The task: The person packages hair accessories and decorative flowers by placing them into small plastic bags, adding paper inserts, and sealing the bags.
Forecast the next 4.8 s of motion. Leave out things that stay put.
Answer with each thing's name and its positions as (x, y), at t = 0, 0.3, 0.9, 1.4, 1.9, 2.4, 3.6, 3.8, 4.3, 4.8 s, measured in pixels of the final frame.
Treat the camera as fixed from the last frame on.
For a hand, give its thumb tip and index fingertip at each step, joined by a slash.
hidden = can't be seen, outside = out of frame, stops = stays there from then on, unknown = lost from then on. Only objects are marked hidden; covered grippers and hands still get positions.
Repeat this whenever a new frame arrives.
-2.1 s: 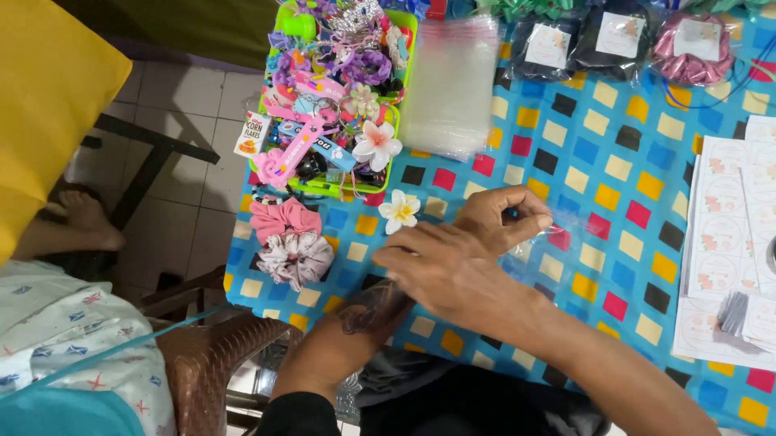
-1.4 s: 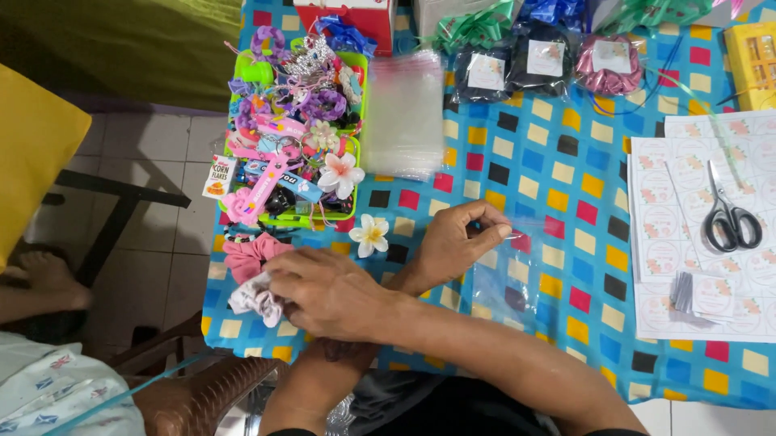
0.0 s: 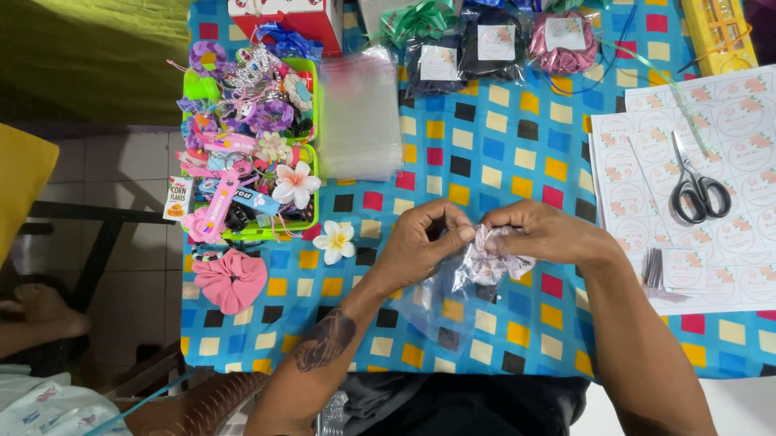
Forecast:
pale lilac satin scrunchie: (495, 257) (489, 243) (479, 225) (470, 227) (470, 253) (469, 232) (473, 235) (476, 245) (465, 271) (468, 257)
small clear plastic bag: (445, 294) (450, 288) (446, 279) (450, 276) (450, 291) (467, 260) (470, 252) (470, 255) (466, 259) (475, 245)
left hand: (475, 234)/(470, 229) (470, 230)/(467, 225) (462, 214)/(460, 211) (454, 208)/(450, 208) (461, 216)/(459, 215) (449, 206)/(450, 205) (480, 250)/(478, 214) (482, 256)/(480, 211) (478, 244)/(481, 209) (475, 270)/(480, 219)
right hand: (490, 244)/(478, 248) (507, 225)/(473, 212) (495, 189)/(482, 182) (477, 226)/(471, 196) (491, 231)/(465, 232) (491, 200)/(482, 188) (486, 223)/(481, 202) (486, 226)/(473, 200) (489, 239)/(458, 200) (480, 254)/(454, 192)

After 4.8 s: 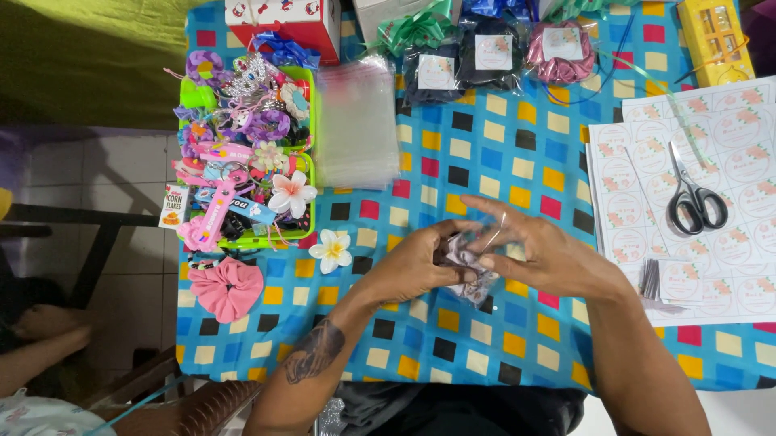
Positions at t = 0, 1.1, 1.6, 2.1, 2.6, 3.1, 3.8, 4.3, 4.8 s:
pale lilac satin scrunchie: (468, 264) (456, 225) (457, 224) (450, 227) (455, 227) (459, 235) (467, 238) (461, 244) (465, 248)
small clear plastic bag: (475, 252) (465, 212) (467, 207) (460, 208) (460, 206) (466, 214) (474, 217) (470, 223) (476, 230)
small floral paper insert card: (679, 281) (679, 281) (679, 281) (679, 281) (679, 281) (696, 284) (528, 175) (510, 161) (511, 172)
left hand: (475, 276)/(480, 225) (472, 243)/(459, 197) (468, 238)/(456, 207) (452, 213)/(451, 215) (450, 218)/(454, 213) (450, 218)/(460, 216) (465, 219)/(460, 233) (461, 227)/(460, 231) (468, 231)/(465, 234)
right hand: (480, 261)/(454, 198) (473, 237)/(494, 158) (473, 225)/(485, 175) (474, 221)/(481, 182) (673, 222)/(679, 207) (686, 287)/(702, 265) (525, 159)/(530, 147) (516, 150)/(515, 143) (544, 154)/(524, 152)

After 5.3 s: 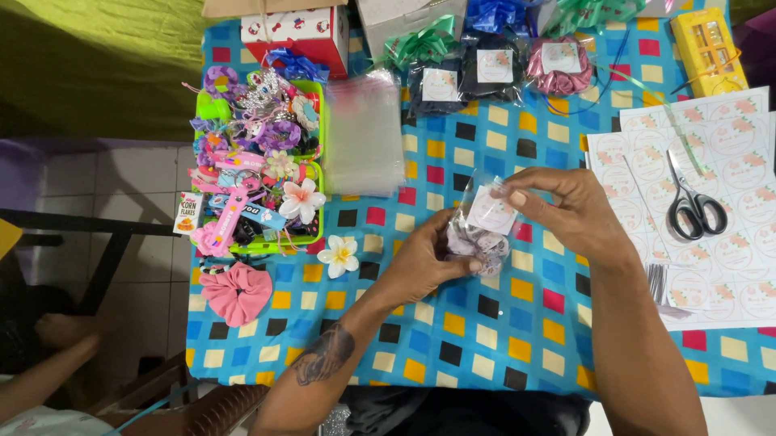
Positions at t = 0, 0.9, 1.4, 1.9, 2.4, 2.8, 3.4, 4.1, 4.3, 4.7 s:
pale lilac satin scrunchie: (477, 243) (469, 238) (471, 235) (459, 216) (470, 228) (461, 229) (459, 227) (460, 221) (466, 223) (466, 230)
small clear plastic bag: (483, 229) (481, 231) (482, 230) (468, 202) (471, 212) (464, 211) (464, 210) (462, 214) (465, 220) (467, 230)
small floral paper insert card: (492, 211) (485, 240) (481, 252) (468, 230) (470, 240) (461, 239) (459, 237) (459, 230) (462, 231) (473, 241)
left hand: (484, 266)/(477, 212) (481, 267)/(470, 205) (485, 256)/(480, 217) (471, 231)/(457, 200) (441, 207)/(450, 199) (436, 207)/(423, 182) (436, 205)/(433, 192) (430, 204)/(435, 195) (431, 204)/(436, 202) (440, 209)/(443, 209)
right hand: (509, 193)/(496, 201) (495, 227)/(488, 220) (492, 233)/(483, 220) (489, 203)/(481, 186) (489, 200)/(482, 200) (488, 204)/(490, 193) (494, 205)/(492, 198) (499, 202)/(496, 194) (503, 202)/(498, 203) (511, 198)/(508, 200)

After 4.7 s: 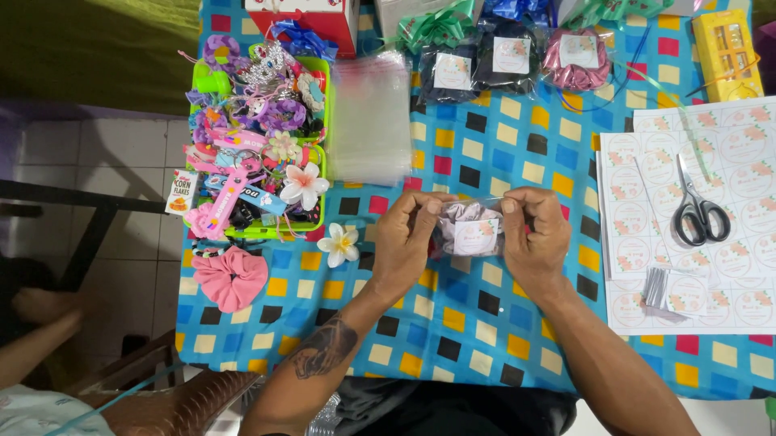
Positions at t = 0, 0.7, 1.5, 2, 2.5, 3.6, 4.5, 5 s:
left hand: (442, 203)/(445, 203) (470, 221)/(455, 195) (471, 220)/(459, 216) (474, 214)/(456, 226) (478, 223)/(462, 219) (469, 221)/(458, 220) stops
right hand: (514, 195)/(511, 196) (470, 236)/(485, 177) (476, 225)/(479, 208) (475, 223)/(475, 214) (475, 225)/(479, 220) (468, 233)/(472, 235) stops

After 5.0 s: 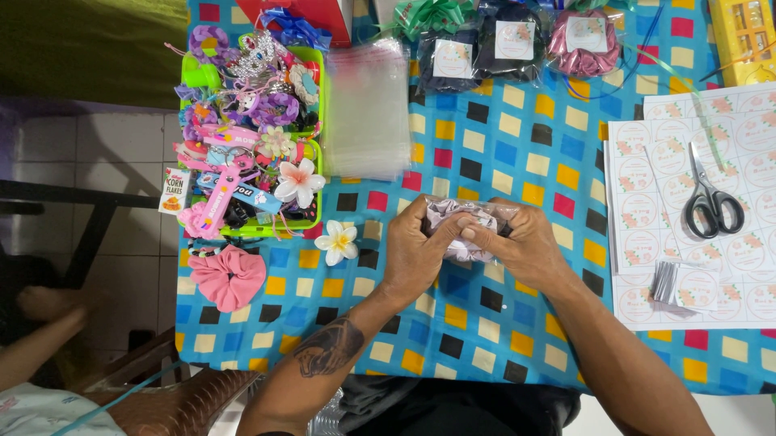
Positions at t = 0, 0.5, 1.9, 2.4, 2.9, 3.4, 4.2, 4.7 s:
pale lilac satin scrunchie: (463, 225) (464, 225) (464, 226) (468, 207) (452, 199) (442, 104) (426, 96) (426, 96)
small clear plastic bag: (467, 225) (468, 225) (468, 226) (473, 208) (455, 197) (443, 104) (426, 95) (426, 95)
small floral paper insert card: (467, 247) (467, 247) (467, 248) (472, 211) (462, 197) (452, 100) hidden hidden
left hand: (468, 215)/(455, 214) (466, 216)/(455, 214) (466, 217)/(455, 213) (461, 210)/(454, 213) (445, 207)/(439, 202) (450, 217)/(452, 192) (454, 216)/(463, 199) (455, 217)/(464, 198)
right hand: (461, 228)/(468, 234) (461, 228)/(469, 237) (462, 229)/(469, 237) (491, 209)/(495, 219) (483, 208)/(492, 191) (481, 110)/(484, 97) (418, 134)/(415, 86) (415, 126)/(414, 79)

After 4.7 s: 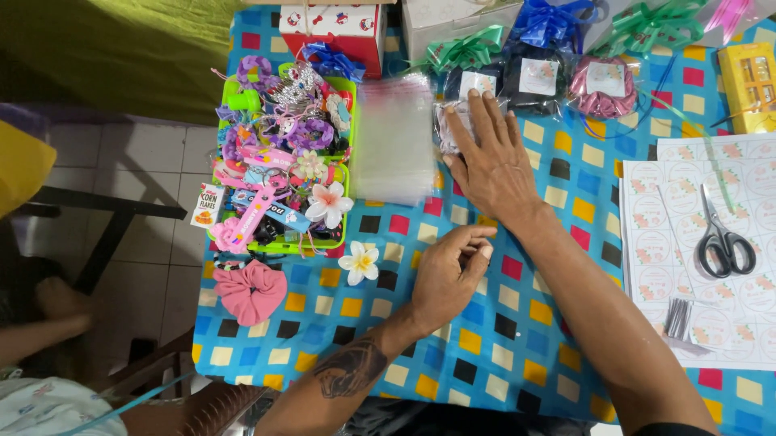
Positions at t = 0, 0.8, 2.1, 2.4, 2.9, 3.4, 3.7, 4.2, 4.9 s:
small clear plastic bag: hidden hidden (413, 167) (448, 237) (467, 275) (478, 281) (488, 283) (497, 284) (491, 281)
left hand: (483, 243)/(492, 224) (488, 246)/(497, 227) (441, 213)/(467, 211) (438, 204)/(460, 182) (485, 248)/(489, 243) (493, 256)/(489, 256) (494, 260)/(491, 262) (491, 260)/(489, 235) (502, 270)/(500, 260)
right hand: (445, 153)/(447, 110) (533, 138)/(552, 98) (447, 165)/(446, 165) (474, 259)/(476, 257) (508, 243)/(522, 203) (508, 247)/(509, 240) (518, 242)/(518, 238) (521, 244)/(515, 243) (402, 263)/(405, 252)

